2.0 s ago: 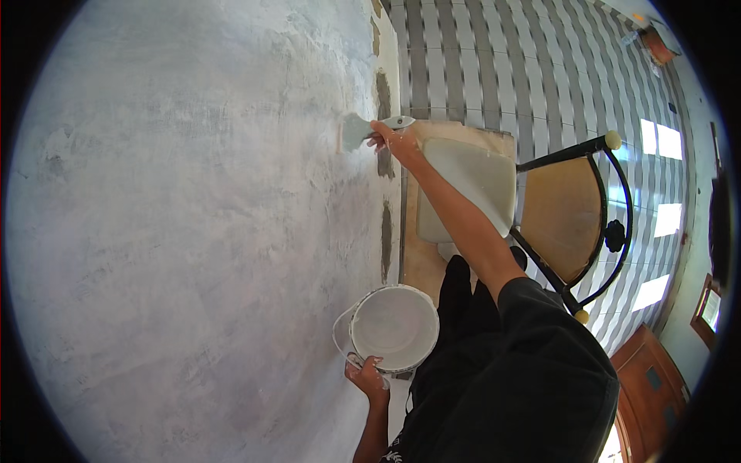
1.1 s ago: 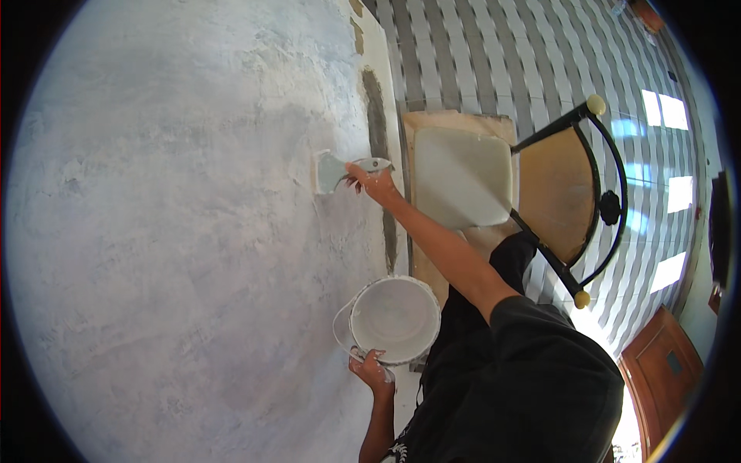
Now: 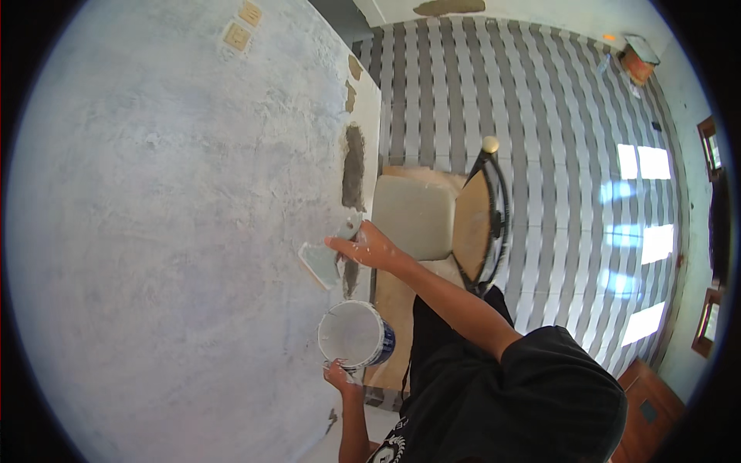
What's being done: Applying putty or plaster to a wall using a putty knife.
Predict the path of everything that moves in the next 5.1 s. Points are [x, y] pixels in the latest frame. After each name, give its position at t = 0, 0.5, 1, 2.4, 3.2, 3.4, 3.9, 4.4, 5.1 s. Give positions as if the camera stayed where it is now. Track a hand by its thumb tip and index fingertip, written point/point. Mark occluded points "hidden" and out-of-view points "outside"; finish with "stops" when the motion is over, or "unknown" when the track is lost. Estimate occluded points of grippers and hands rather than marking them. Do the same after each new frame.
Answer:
pale green paintbrush: [329, 253] [420, 291] [414, 337] [486, 193] [376, 126] [364, 113] [356, 104] [338, 96] [311, 93]
white paint bucket with blue label: [354, 336] [394, 336] [396, 348] [504, 201] [376, 148] [368, 156] [355, 147] [345, 142] [331, 133]
left hand: [342, 361]/[336, 359] [375, 363]/[375, 365] [389, 379]/[386, 381] [495, 247]/[478, 252] [374, 177]/[368, 186] [366, 186]/[361, 199] [354, 176]/[352, 188] [347, 168]/[348, 177] [330, 151]/[331, 156]
right hand: [330, 241]/[337, 248] [419, 278]/[419, 279] [411, 332]/[415, 330] [491, 203]/[487, 195] [374, 116]/[372, 125] [366, 97]/[360, 107] [362, 90]/[355, 97] [341, 87]/[338, 93] [316, 85]/[315, 86]

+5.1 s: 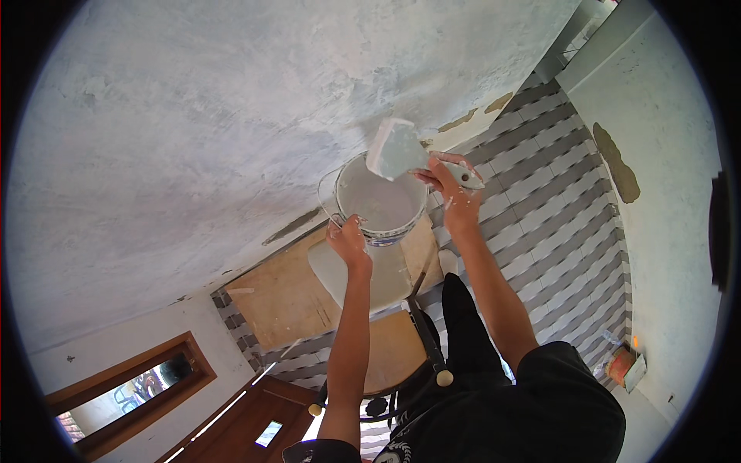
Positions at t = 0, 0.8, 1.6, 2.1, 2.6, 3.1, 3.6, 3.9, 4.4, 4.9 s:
pale green paintbrush: [417, 160] [400, 133] [504, 111] [500, 100] [497, 98] [493, 106] [501, 85] [484, 119] [510, 87] [495, 113]
white paint bucket with blue label: [382, 198] [359, 233] [342, 283] [341, 274] [338, 278] [364, 253] [386, 244] [382, 253] [384, 252] [375, 259]
left hand: [357, 217]/[351, 224] [335, 264]/[334, 264] [308, 308]/[307, 306] [320, 312]/[313, 303] [313, 311]/[307, 303] [345, 280]/[341, 278] [370, 271]/[368, 273] [361, 275]/[362, 279] [365, 280]/[352, 274] [355, 284]/[343, 281]
right hand: [434, 165]/[433, 157] [412, 138]/[414, 134] [511, 115]/[508, 112] [509, 106]/[507, 103] [503, 102]/[497, 98] [495, 103]/[494, 103] [511, 90]/[503, 84] [489, 119]/[484, 117] [516, 89]/[510, 85] [499, 113]/[495, 112]

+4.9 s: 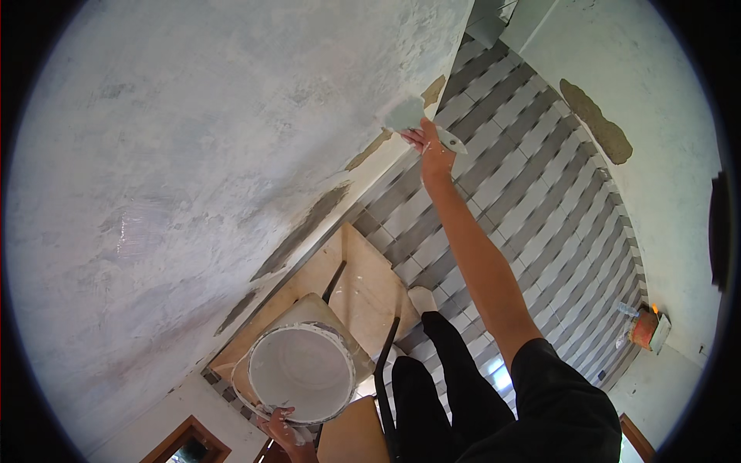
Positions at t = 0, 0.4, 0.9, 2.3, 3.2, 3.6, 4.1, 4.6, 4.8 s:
pale green paintbrush: [419, 122] [441, 56] [446, 71] [449, 65] outside [448, 27] [462, 17] outside [415, 58]
white paint bucket with blue label: [302, 373] [305, 374] [300, 372] [299, 371] [286, 373] [287, 376] [290, 376] [292, 374] [287, 381]
left hand: [283, 412]/[270, 409] [283, 409]/[286, 410] [280, 412]/[284, 413] [274, 412]/[270, 401] [280, 416]/[268, 406] [283, 419]/[275, 414] [276, 410]/[268, 400] [274, 428]/[271, 407] [267, 429]/[264, 416]
right hand: [424, 120]/[419, 118] [442, 44]/[437, 48] [458, 72]/[443, 66] [453, 60]/[450, 65] outside [463, 16]/[446, 18] [475, 11]/[457, 13] outside [433, 67]/[418, 61]

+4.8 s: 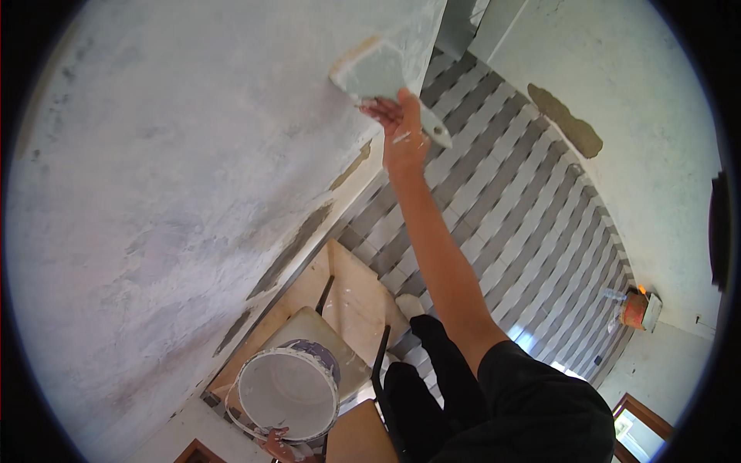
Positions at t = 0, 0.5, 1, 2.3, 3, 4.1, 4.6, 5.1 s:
pale green paintbrush: [388, 88] [369, 158] [330, 164] [232, 254] [175, 300] [295, 258] [283, 235] [386, 316]
white paint bucket with blue label: [289, 391] [286, 396] [289, 395] [298, 423] [283, 442] [285, 456] [285, 449] [310, 388]
left hand: [276, 438]/[271, 427] [282, 445]/[275, 432] [279, 434]/[267, 423] [296, 458]/[293, 457] outside outside outside [302, 420]/[295, 418]
right hand: [404, 96]/[391, 90] [373, 158]/[367, 157] [350, 165]/[338, 160] [248, 269]/[246, 250] [175, 313]/[173, 291] [297, 257]/[291, 258] [281, 237]/[279, 237] [414, 324]/[394, 309]

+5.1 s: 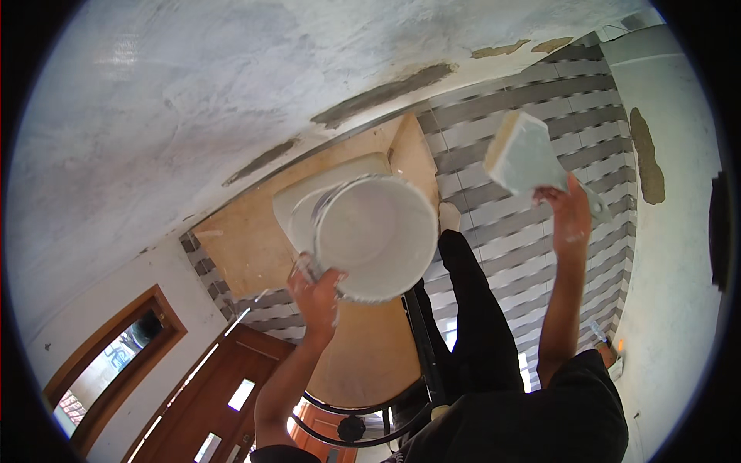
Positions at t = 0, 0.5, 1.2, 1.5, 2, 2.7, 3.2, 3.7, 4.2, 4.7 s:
pale green paintbrush: [541, 171] [466, 206] [474, 204] [499, 207] [523, 236] [449, 247] [460, 230] [456, 177] [459, 70] [449, 63]
white paint bucket with blue label: [373, 237] [441, 212] [451, 213] [446, 213] [434, 214] [382, 226] [393, 218] [388, 177] [366, 167] [344, 196]
left hand: [339, 279]/[332, 274] [428, 230]/[421, 222] [437, 231]/[431, 218] [427, 234]/[421, 223] [398, 249]/[389, 254] [351, 262]/[348, 260] [358, 253]/[352, 255] [350, 215]/[341, 221] [334, 206]/[334, 209] [315, 236]/[315, 231]
right hand: [573, 190]/[551, 169] [469, 211]/[476, 205] [477, 212]/[481, 204] [513, 215]/[506, 203] [549, 273]/[546, 236] [457, 263]/[451, 240] [466, 247]/[463, 227] [466, 191]/[462, 174] [478, 88]/[464, 77] [463, 78]/[449, 71]

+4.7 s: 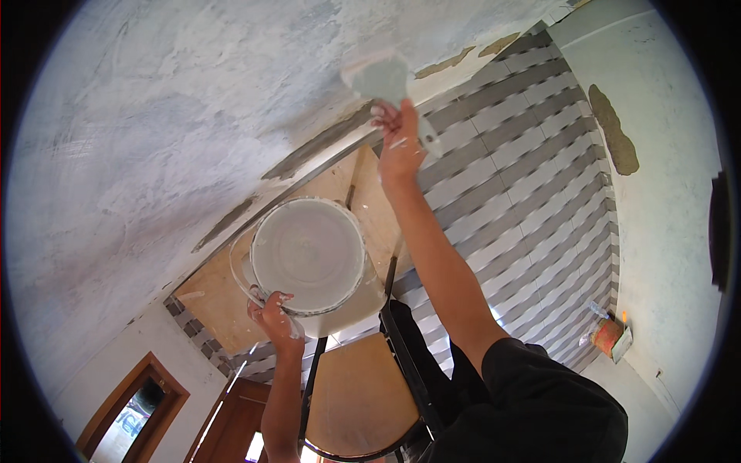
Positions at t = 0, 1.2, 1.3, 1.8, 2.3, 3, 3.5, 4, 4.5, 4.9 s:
pale green paintbrush: [391, 95] [460, 98] [487, 101] [378, 109] [433, 97] [341, 81] [317, 13] [314, 138] [242, 151] [254, 165]
white paint bucket with blue label: [308, 256] [304, 295] [299, 299] [294, 320] [294, 331] [291, 347] [278, 358] [276, 364] [273, 371] [277, 372]
left hand: [287, 301]/[285, 296] [271, 338]/[257, 332] [268, 341]/[254, 335] [268, 367]/[253, 356] [268, 377]/[254, 368] [266, 391]/[259, 383] [261, 405]/[249, 398] [264, 409]/[256, 406] [264, 412]/[258, 413] [268, 412]/[261, 412]
right hand: [409, 109]/[393, 104] [439, 68]/[412, 59] [454, 60]/[416, 44] [385, 111]/[374, 110] [360, 60]/[347, 24] [341, 74]/[329, 86] [326, 44]/[309, 27] [320, 149]/[316, 142] [252, 165]/[251, 153] [252, 170]/[249, 164]

